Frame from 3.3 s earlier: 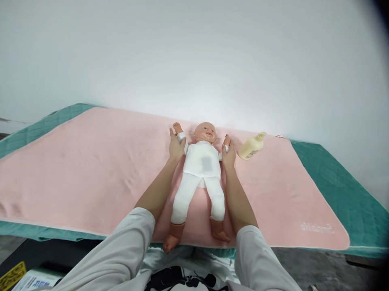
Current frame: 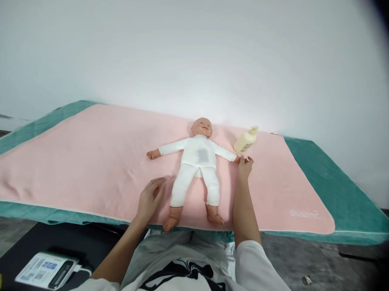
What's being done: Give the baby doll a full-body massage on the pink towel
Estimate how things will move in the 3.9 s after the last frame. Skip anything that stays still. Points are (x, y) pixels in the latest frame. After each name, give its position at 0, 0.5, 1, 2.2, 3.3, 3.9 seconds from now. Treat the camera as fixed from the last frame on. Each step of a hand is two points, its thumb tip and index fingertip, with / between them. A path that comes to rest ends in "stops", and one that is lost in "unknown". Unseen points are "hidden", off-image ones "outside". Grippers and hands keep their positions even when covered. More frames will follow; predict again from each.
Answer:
left hand: (162, 185)/(165, 181) (167, 226)/(172, 214) (176, 222)/(166, 206) (197, 176)/(191, 166) (182, 219)/(182, 212) (177, 222)/(178, 215)
right hand: (243, 156)/(248, 156) (241, 155)/(246, 155) (244, 155)/(248, 154) (209, 162)/(209, 155) (242, 154)/(244, 155) (242, 155)/(242, 158)

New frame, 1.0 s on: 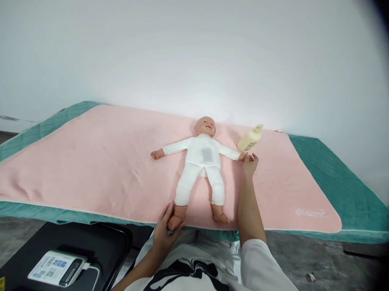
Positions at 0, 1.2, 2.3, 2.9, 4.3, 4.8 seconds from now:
left hand: (182, 221)/(172, 205) (203, 176)/(197, 166) (189, 219)/(189, 212) (183, 222)/(185, 215) (193, 180)/(190, 170) (197, 181)/(197, 171)
right hand: (248, 154)/(253, 153) (214, 161)/(214, 155) (247, 153)/(248, 154) (247, 154)/(247, 157) (219, 161)/(220, 154) (217, 163)/(217, 155)

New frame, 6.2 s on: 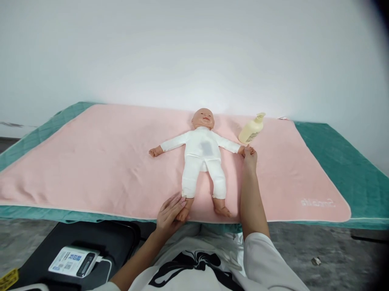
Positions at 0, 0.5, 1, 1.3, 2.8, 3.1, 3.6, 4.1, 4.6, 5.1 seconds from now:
left hand: (188, 214)/(185, 202) (190, 211)/(186, 199) (191, 195)/(176, 182) (192, 184)/(184, 171) (188, 207)/(188, 198) (182, 212)/(182, 203) (185, 210)/(185, 199) (191, 196)/(190, 183) (196, 177)/(194, 163) (198, 172)/(195, 159)
right hand: (247, 145)/(248, 148) (241, 146)/(253, 140) (229, 151)/(238, 140) (223, 154)/(225, 144) (245, 148)/(247, 146) (245, 148)/(246, 146) (249, 146)/(249, 146) (241, 146)/(245, 140) (222, 156)/(220, 148) (215, 159)/(213, 152)

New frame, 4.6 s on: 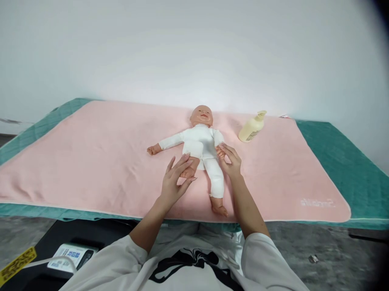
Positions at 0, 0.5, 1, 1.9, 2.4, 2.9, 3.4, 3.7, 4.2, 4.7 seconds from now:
left hand: (194, 176)/(191, 162) (196, 171)/(193, 158) (190, 182)/(184, 166) (176, 211)/(168, 215) (176, 207)/(168, 208) (164, 194)/(154, 184) (166, 191)/(161, 176) (180, 177)/(175, 165) (192, 163)/(185, 152) (188, 168)/(181, 155)
right hand: (220, 155)/(219, 146) (214, 158)/(211, 151) (226, 151)/(229, 141) (250, 144)/(249, 143) (250, 144)/(250, 142) (242, 144)/(247, 139) (233, 147)/(238, 140) (224, 152)/(226, 144) (217, 156)/(216, 148) (226, 149)/(230, 142)

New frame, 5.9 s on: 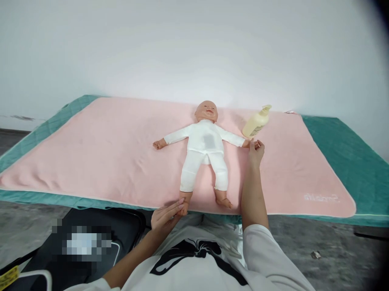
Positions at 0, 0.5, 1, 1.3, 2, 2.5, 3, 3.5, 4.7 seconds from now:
left hand: (183, 210)/(185, 206) (170, 224)/(172, 204) (151, 152)/(149, 146) (164, 149)/(156, 142) (160, 136)/(154, 130) (177, 125)/(173, 118) (197, 143)/(200, 141) (195, 142)/(197, 139) (159, 131)/(157, 131)
right hand: (253, 140)/(257, 140) (255, 156)/(265, 152) (240, 207)/(238, 195) (226, 211)/(231, 198) (239, 202)/(241, 195) (254, 188)/(247, 176) (230, 168)/(229, 157) (228, 161)/(227, 151) (219, 207)/(215, 202)

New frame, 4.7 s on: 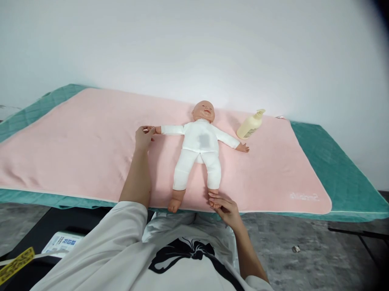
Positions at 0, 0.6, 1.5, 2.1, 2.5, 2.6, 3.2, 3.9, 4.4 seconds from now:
left hand: (155, 129)/(152, 128) (160, 122)/(156, 121) (194, 147)/(195, 138) (184, 137)/(182, 127) (170, 127)/(166, 118) (163, 124)/(158, 116) (154, 123)/(154, 130) (162, 122)/(158, 121) (189, 141)/(188, 134)
right hand: (213, 206)/(209, 200) (229, 196)/(231, 184) (220, 169)/(220, 159) (220, 173)/(220, 163) (225, 186)/(227, 175) (221, 194)/(226, 183) (215, 210)/(217, 198) (221, 194)/(227, 184) (217, 180)/(224, 168)

